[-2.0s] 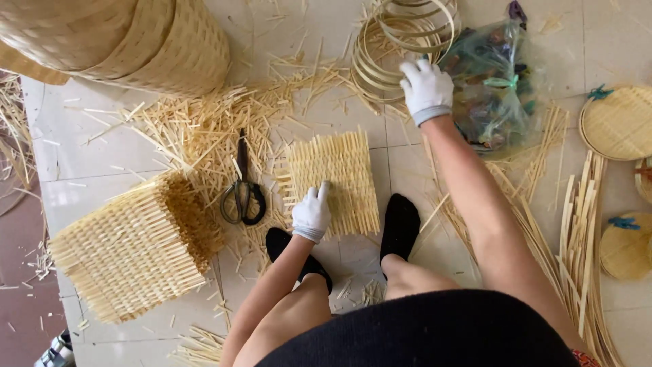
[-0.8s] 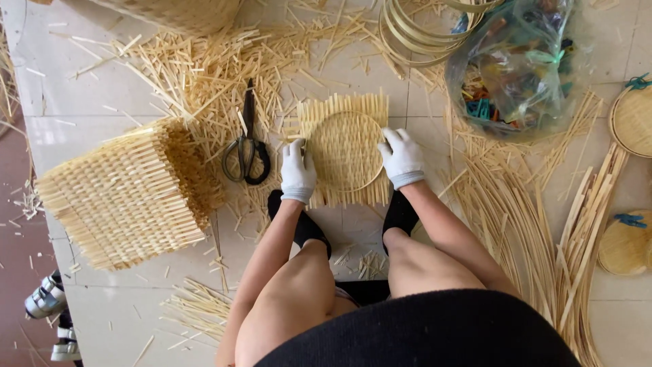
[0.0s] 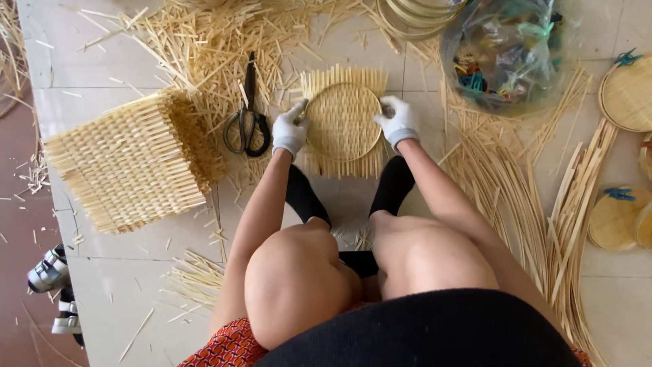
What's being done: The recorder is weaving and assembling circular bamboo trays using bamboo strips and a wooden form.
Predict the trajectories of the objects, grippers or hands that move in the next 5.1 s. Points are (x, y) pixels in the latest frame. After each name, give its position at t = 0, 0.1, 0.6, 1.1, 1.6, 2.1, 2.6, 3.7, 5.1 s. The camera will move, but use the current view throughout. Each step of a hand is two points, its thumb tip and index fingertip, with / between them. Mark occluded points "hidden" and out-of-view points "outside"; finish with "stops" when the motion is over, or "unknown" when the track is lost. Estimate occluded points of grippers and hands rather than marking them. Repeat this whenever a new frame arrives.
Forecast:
woven bamboo mat: (343, 121) (343, 128) (351, 157) (352, 154) (356, 163) (355, 159) (350, 155) (346, 161) (360, 160)
thin bamboo hoop: (343, 121) (344, 128) (352, 158) (353, 155) (356, 165) (355, 162) (350, 153) (346, 158) (361, 165)
left hand: (308, 123)/(304, 99) (307, 132)/(305, 109) (318, 160)/(315, 141) (319, 157)/(316, 139) (337, 139)/(335, 125) (337, 131)/(345, 116) (335, 124)/(345, 109) (320, 137)/(311, 125) (342, 132)/(341, 129)
right hand: (375, 118)/(381, 102) (374, 122)/(381, 107) (386, 149)/(389, 137) (388, 147)/(389, 137) (377, 136)/(378, 124) (370, 130)/(369, 124) (350, 108)/(356, 112) (340, 112)/(348, 116) (389, 142)/(398, 134)

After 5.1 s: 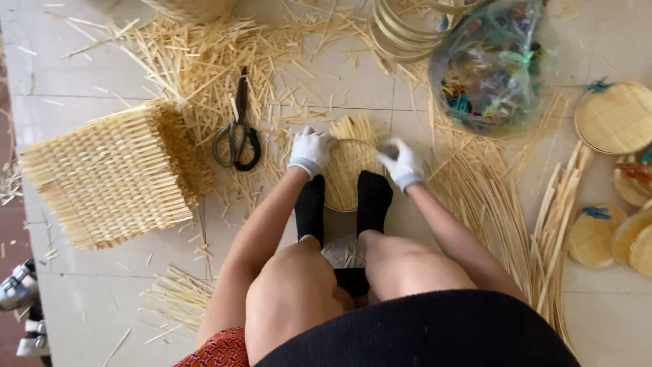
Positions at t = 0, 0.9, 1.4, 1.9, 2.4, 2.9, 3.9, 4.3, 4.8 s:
woven bamboo mat: (349, 171) (342, 181) (342, 182) (339, 178) (338, 180) (338, 181) (346, 170) (350, 150) (371, 135)
thin bamboo hoop: (349, 175) (342, 181) (342, 182) (339, 177) (338, 180) (338, 181) (346, 170) (350, 150) (371, 140)
left hand: (332, 143)/(332, 140) (336, 146)/(340, 140) (325, 159)/(331, 149) (319, 159)/(321, 150) (319, 153)/(319, 146) (314, 156)/(317, 149) (314, 160)/(316, 148) (326, 156)/(319, 124) (360, 145)/(358, 121)
right hand: (378, 154)/(387, 147) (349, 134)/(356, 136) (351, 138)/(355, 138) (323, 143)/(329, 144) (340, 139)/(346, 139) (318, 144)/(327, 147) (378, 151)/(376, 152) (380, 137)/(380, 138) (376, 138)/(389, 111)

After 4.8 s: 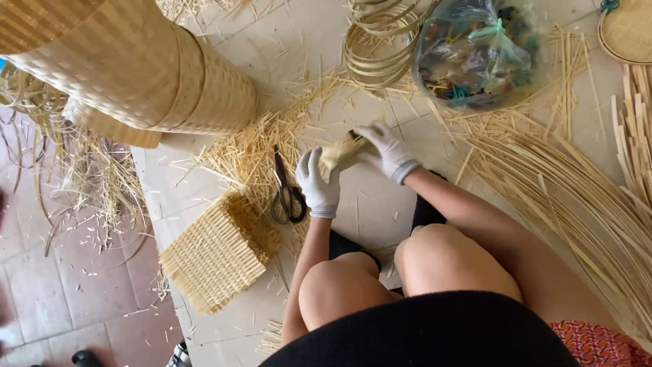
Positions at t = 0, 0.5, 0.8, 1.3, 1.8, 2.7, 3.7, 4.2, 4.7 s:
woven bamboo mat: (344, 154) (352, 148) (349, 151) (357, 161) (318, 108) (342, 162) (342, 176) (341, 169) (343, 165)
thin bamboo hoop: (346, 157) (355, 152) (350, 154) (338, 135) (323, 112) hidden (343, 177) (344, 171) (349, 167)
round wooden form with block handle: (351, 141) (357, 136) (357, 137) (358, 162) (325, 111) (343, 162) (334, 174) stops
large black scissors: (284, 189) (284, 189) (284, 189) (284, 189) (284, 189) (284, 189) (326, 209) (340, 198) (342, 205)
left hand: (336, 164)/(318, 147) (338, 161)/(335, 156) (336, 167)/(335, 163) (336, 219)/(334, 213) (334, 221)/(332, 216) (315, 218)/(313, 210) (326, 230)/(319, 229) (335, 214)/(332, 210) (344, 224)/(338, 216)
right hand: (359, 154)/(354, 130) (371, 145)/(373, 134) (367, 153)/(370, 141) (370, 176)/(364, 152) (316, 137)/(322, 89) (337, 174)/(335, 138) (357, 165)/(335, 160) (356, 162)/(327, 156) (355, 177)/(338, 142)

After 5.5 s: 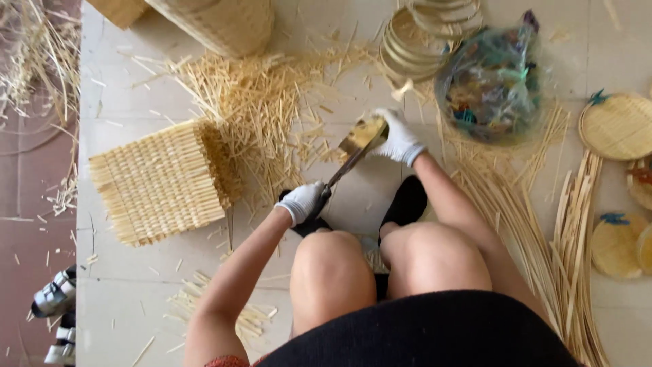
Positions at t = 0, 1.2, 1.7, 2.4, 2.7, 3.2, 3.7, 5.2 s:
woven bamboo mat: (366, 140) (355, 154) (358, 156) (368, 151) (365, 153) (362, 146) (363, 145) (364, 155)
thin bamboo hoop: (370, 143) (362, 157) (362, 159) (371, 154) (369, 155) (367, 150) (367, 148) (366, 156)
left hand: (327, 195)/(323, 194) (327, 202)/(322, 198) (334, 200)/(329, 194) (334, 220)/(331, 202) (337, 208)/(330, 201) (327, 207)/(326, 196) (335, 189)/(329, 187) (336, 201)/(329, 197)
right hand: (364, 155)/(370, 114) (378, 155)/(365, 135) (372, 158)/(366, 128) (374, 163)/(377, 128) (368, 163)/(368, 131) (364, 159)/(367, 115) (360, 163)/(370, 114) (364, 164)/(373, 127)

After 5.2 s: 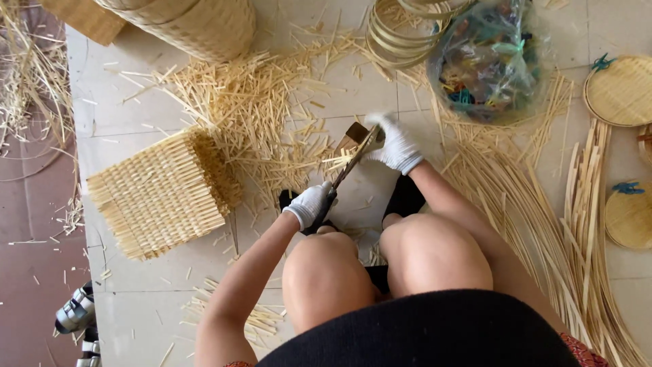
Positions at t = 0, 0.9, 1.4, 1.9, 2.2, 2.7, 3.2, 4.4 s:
woven bamboo mat: (360, 151) (367, 150) (365, 148) (363, 138) (363, 138) (376, 134) hidden (351, 172)
thin bamboo hoop: (362, 152) (366, 148) (364, 145) (363, 135) (362, 133) (375, 128) (379, 142) (350, 162)
round wooden form with block handle: (354, 141) (359, 141) (356, 139) (357, 132) (357, 132) (373, 128) (376, 142) (351, 171)
large black scissors: (335, 186) (335, 181) (331, 177) (329, 171) (336, 171) (310, 195) (272, 169) (269, 141)
left hand: (336, 200)/(329, 195) (336, 195)/(330, 195) (330, 194)/(325, 192) (332, 193)/(321, 191) (333, 190)/(326, 188) (306, 222)/(293, 220) (278, 179)/(268, 187) (336, 144)/(342, 150)
right hand: (361, 159)/(366, 120) (371, 157)/(376, 125) (371, 155)/(373, 130) (365, 156)/(372, 126) (367, 156)/(372, 128) (388, 145)/(394, 117) (400, 148)/(405, 130) (362, 144)/(362, 150)

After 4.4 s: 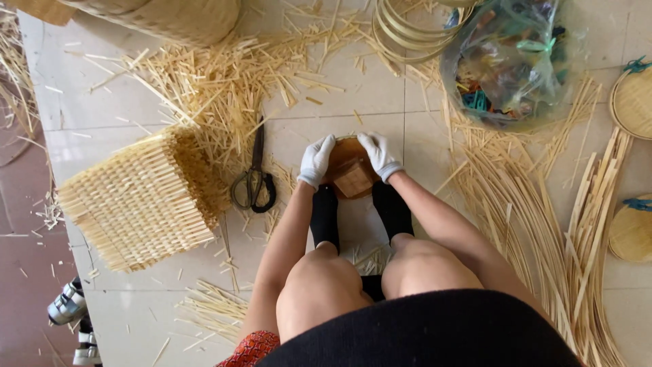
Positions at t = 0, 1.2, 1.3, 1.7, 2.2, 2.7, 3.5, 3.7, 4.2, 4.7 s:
woven bamboo mat: (348, 165) hidden hidden hidden (355, 178) (354, 169) (354, 179) (355, 171) (357, 180) (352, 177)
thin bamboo hoop: (348, 165) (352, 174) (352, 174) (352, 174) (352, 174) (354, 166) (352, 175) (353, 168) (356, 177) (350, 174)
round wooden form with block handle: (348, 168) (352, 173) (351, 173) (350, 172) (255, 141) stops
left hand: (332, 136)/(339, 140) (366, 190)/(370, 177) (366, 188)/(370, 177) (361, 186)/(366, 176) (317, 148)/(315, 145) (330, 142)/(328, 140) (342, 152)/(335, 154) (336, 144)/(335, 145) (339, 150)/(335, 148) (332, 146)/(330, 147)
right hand: (361, 135)/(361, 139) (370, 144)/(373, 143) (369, 143)/(373, 143) (376, 147)/(370, 143) (351, 144)/(350, 142) (366, 141)/(368, 135) (359, 145)/(359, 144) (371, 142)/(374, 140) (357, 147)/(360, 145) (376, 164)/(386, 159)

